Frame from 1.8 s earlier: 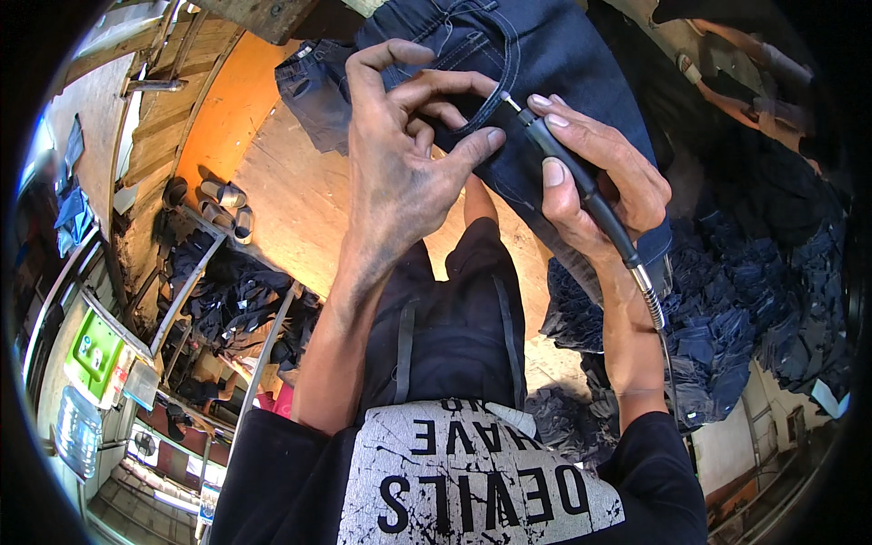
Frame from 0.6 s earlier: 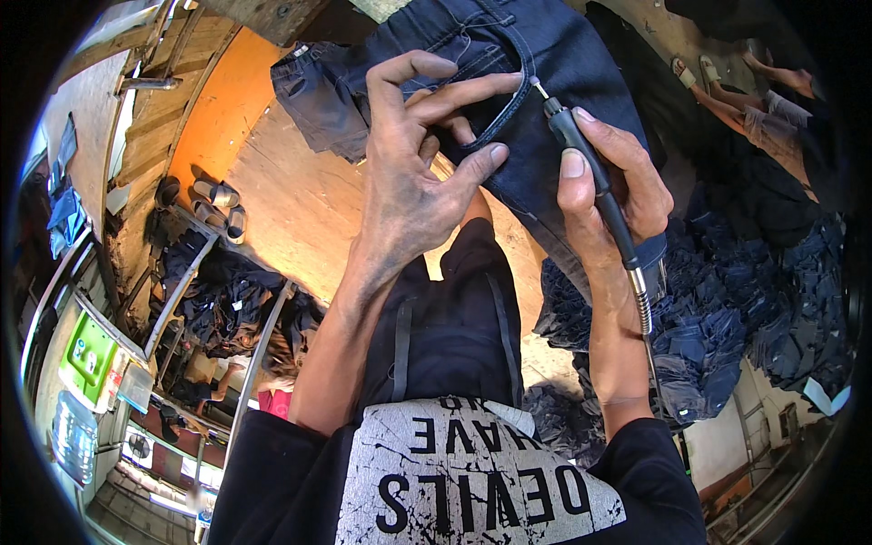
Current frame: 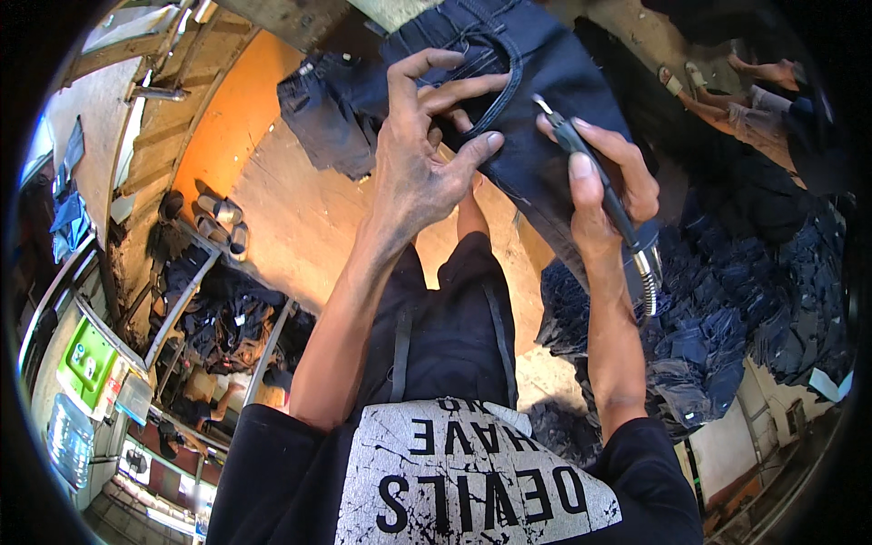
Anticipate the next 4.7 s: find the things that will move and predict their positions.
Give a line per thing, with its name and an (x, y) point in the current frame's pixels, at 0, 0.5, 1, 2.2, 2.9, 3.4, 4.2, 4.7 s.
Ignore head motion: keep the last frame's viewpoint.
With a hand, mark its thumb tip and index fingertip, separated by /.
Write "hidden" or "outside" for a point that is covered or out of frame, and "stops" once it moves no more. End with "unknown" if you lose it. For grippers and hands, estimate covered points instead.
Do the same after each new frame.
black corded rotary grinder pen: (599, 185) (606, 253) (618, 304) (604, 303) (613, 297) (622, 291) (602, 302) (608, 299)
dark denim shorts: (538, 95) (510, 104) (525, 142) (530, 172) (531, 173) (522, 163) (520, 146) (517, 146)
left hand: (495, 140)/(450, 65) (505, 164)/(429, 130) (552, 244)/(526, 208) (546, 250)/(523, 212) (544, 249)/(523, 214) (534, 242)/(521, 220) (514, 205)/(510, 192) (507, 203)/(511, 189)
right hand: (578, 159)/(578, 130) (577, 206)/(598, 194) (604, 274)/(612, 258) (589, 280)/(591, 264) (599, 274)/(605, 255) (613, 270)/(617, 251) (588, 285)/(590, 270) (595, 279)/(598, 263)

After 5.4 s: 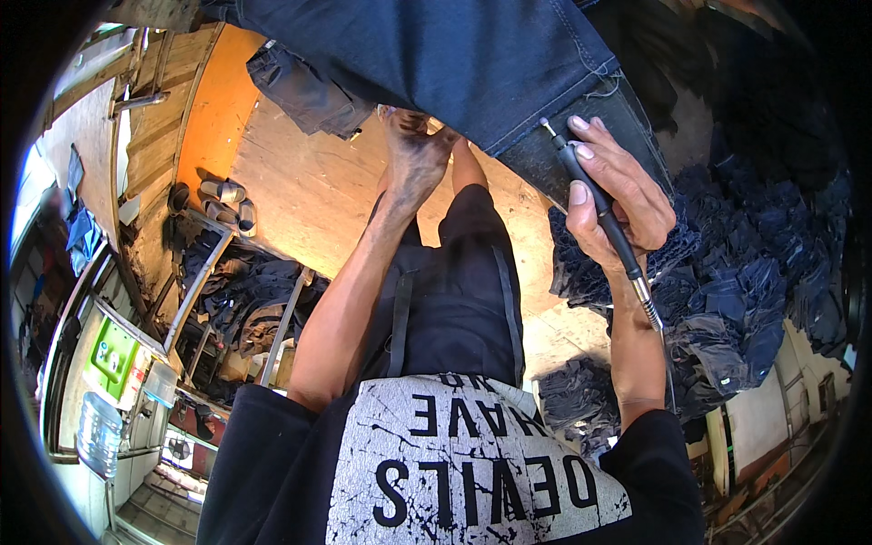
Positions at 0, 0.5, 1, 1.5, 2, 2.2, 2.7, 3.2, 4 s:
black corded rotary grinder pen: (598, 204) (610, 195) (620, 186) (610, 197) (587, 213) (581, 219) (601, 210) (633, 108) (660, 220)
dark denim shorts: (443, 52) (439, 51) (439, 52) (442, 55) (453, 54) (453, 54) (432, 46) outside (534, 88)
left hand: (447, 134)/(458, 110) (450, 119)/(459, 109) (443, 129)/(452, 118) (451, 130)/(452, 117) (456, 121)/(455, 104) (462, 119)/(459, 101) (455, 120)/(453, 105) outside outside
right hand: (581, 177)/(578, 144) (589, 169)/(593, 135) (602, 158)/(609, 124) (590, 170)/(593, 136) (569, 186)/(563, 156) (560, 193)/(551, 166) (587, 175)/(589, 143) (599, 52)/(636, 39) (674, 197)/(683, 192)

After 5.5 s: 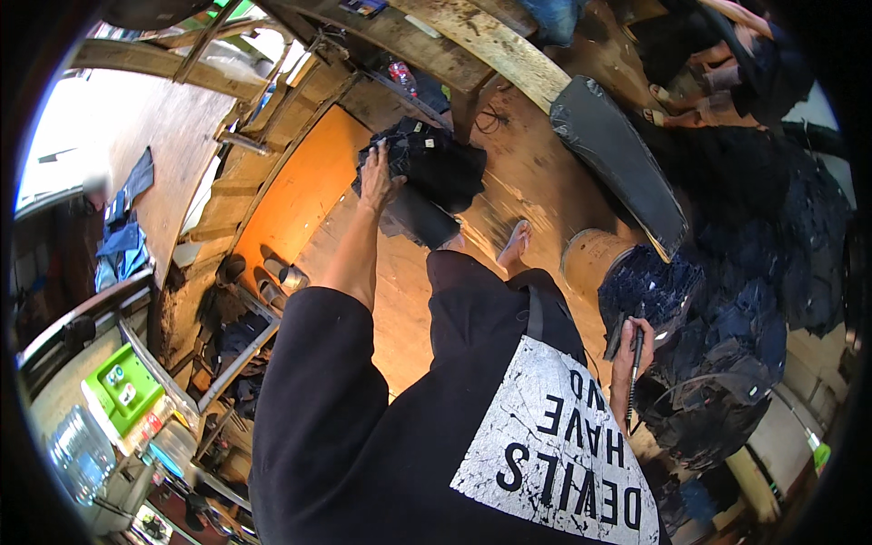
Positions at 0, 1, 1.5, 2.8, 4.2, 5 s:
black corded rotary grinder pen: (636, 354) (676, 322) (682, 324) (655, 197) (622, 165) (624, 163)
dark denim shorts: (425, 174) hidden hidden (450, 140) stops
dark denim shorts with white label: hidden (677, 296) (682, 300) (614, 151) (610, 134) (610, 134)
left hand: (401, 178)/(384, 141) (679, 266)/(677, 254) (705, 277)/(708, 264) (579, 151)/(582, 111) (588, 140)/(573, 99) (593, 144)/(572, 102)
right hand: (630, 324)/(635, 321) (672, 299)/(684, 308) (681, 315)/(692, 312) (630, 181)/(650, 170) (606, 155)/(606, 140) (610, 155)/(611, 138)

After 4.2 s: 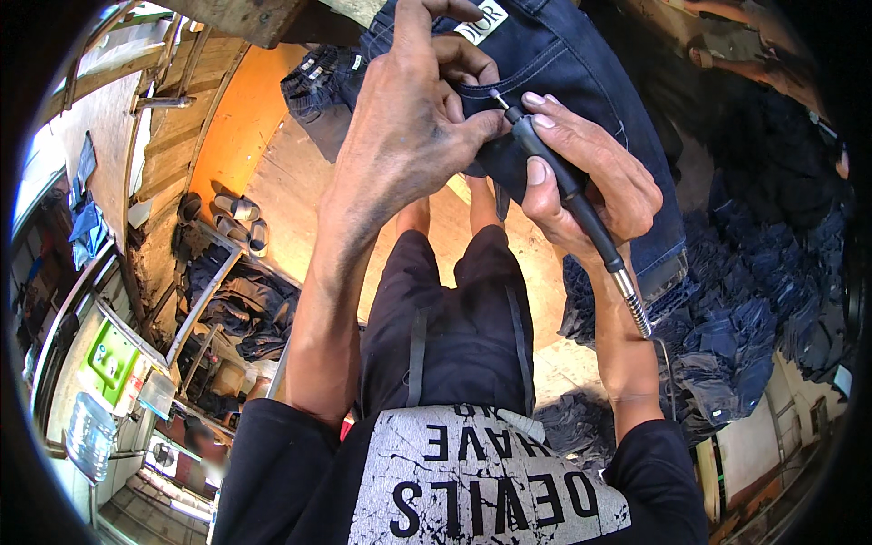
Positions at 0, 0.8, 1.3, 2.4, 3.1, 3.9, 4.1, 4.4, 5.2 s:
black corded rotary grinder pen: (565, 187) (575, 182) (585, 176) (598, 168) (612, 168) (659, 261) (654, 201) (671, 197) (674, 263)
dark denim shorts with white label: (559, 102) (561, 100) (569, 97) (560, 103) (562, 111) (542, 86) (488, 90) (510, 86) (526, 145)
left hand: (499, 111)/(466, 19) (513, 119)/(468, 24) (516, 125)/(473, 26) (497, 119)/(468, 20) (499, 130)/(478, 33) outside outside (547, 220)/(523, 217) (552, 227)/(547, 209)
right hand: (535, 155)/(540, 121) (546, 153)/(553, 117) (559, 151)/(569, 112) (572, 141)/(583, 106) (583, 138)/(600, 107) (619, 215)/(654, 199) (619, 158)/(654, 139) (639, 160)/(665, 141) (659, 224)/(677, 200)

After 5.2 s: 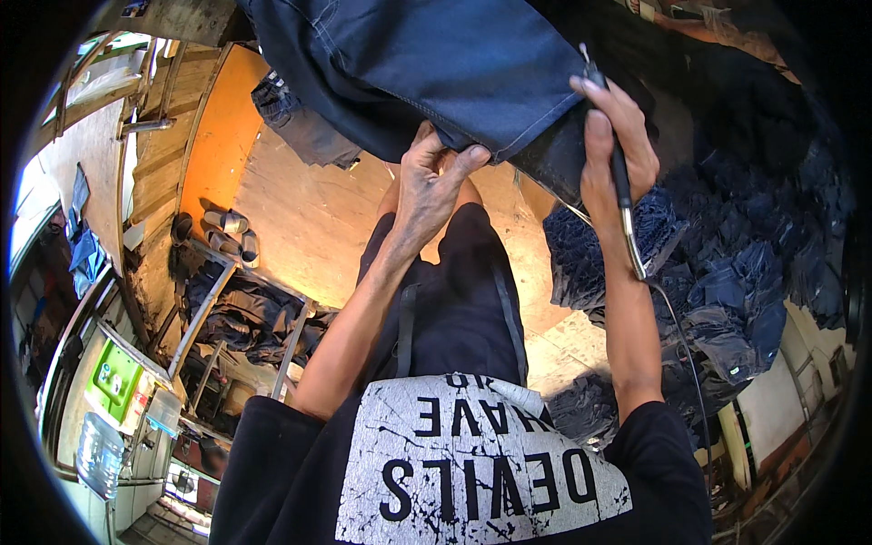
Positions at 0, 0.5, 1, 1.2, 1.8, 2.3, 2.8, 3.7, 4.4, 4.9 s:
black corded rotary grinder pen: (613, 143) (584, 206) (568, 220) (565, 216) (568, 213) (575, 208) (581, 204) (601, 193) (579, 223) (583, 219)
dark denim shorts with white label: (429, 68) (435, 76) (435, 86) (436, 89) (438, 85) stops
left hand: (483, 148)/(478, 135) (483, 158)/(481, 147) (480, 158)/(476, 150) (480, 156)/(476, 150) (480, 154)/(477, 147) (480, 156)/(474, 146) (477, 153)/(476, 145) (471, 139)/(472, 134) (500, 132)/(468, 110) (499, 134)/(475, 113)
right hand: (581, 106)/(591, 76) (565, 181)/(562, 155) (549, 200)/(539, 175) (549, 196)/(539, 172) (551, 193)/(542, 167) (559, 187)/(552, 163) (565, 182)/(561, 155) (592, 174)/(588, 145) (563, 205)/(554, 178) (568, 201)/(562, 174)

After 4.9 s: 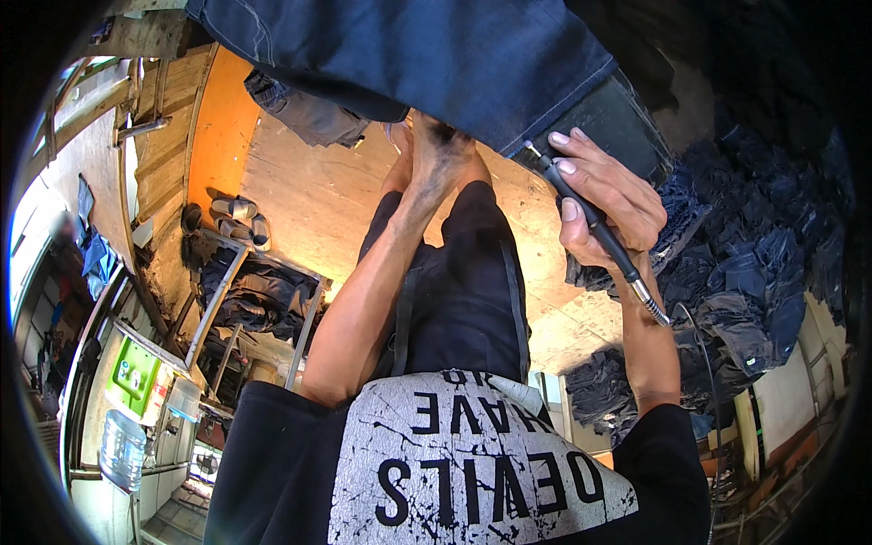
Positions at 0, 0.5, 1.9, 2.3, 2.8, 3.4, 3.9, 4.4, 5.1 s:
black corded rotary grinder pen: (589, 215) (596, 206) (620, 190) (620, 189) (632, 183) (626, 180) (614, 192) (596, 213) (600, 91)
dark denim shorts with white label: (422, 57) (419, 59) (414, 59) (413, 57) (412, 58) (410, 60) (413, 61) (416, 60) outside
left hand: (493, 111)/(467, 88) (486, 113)/(466, 96) (466, 107)/(435, 89) (480, 115)/(450, 89) (480, 123)/(453, 93) (475, 119)/(443, 90) (467, 117)/(442, 94) (475, 115)/(456, 92) (241, 21)/(202, 13)
right hand: (571, 192)/(562, 162) (581, 181)/(574, 152) (605, 162)/(608, 128) (604, 164)/(607, 127) (618, 160)/(625, 123) (610, 156)/(616, 120) (599, 168)/(599, 131) (576, 189)/(570, 159) (551, 25)/(583, 10)

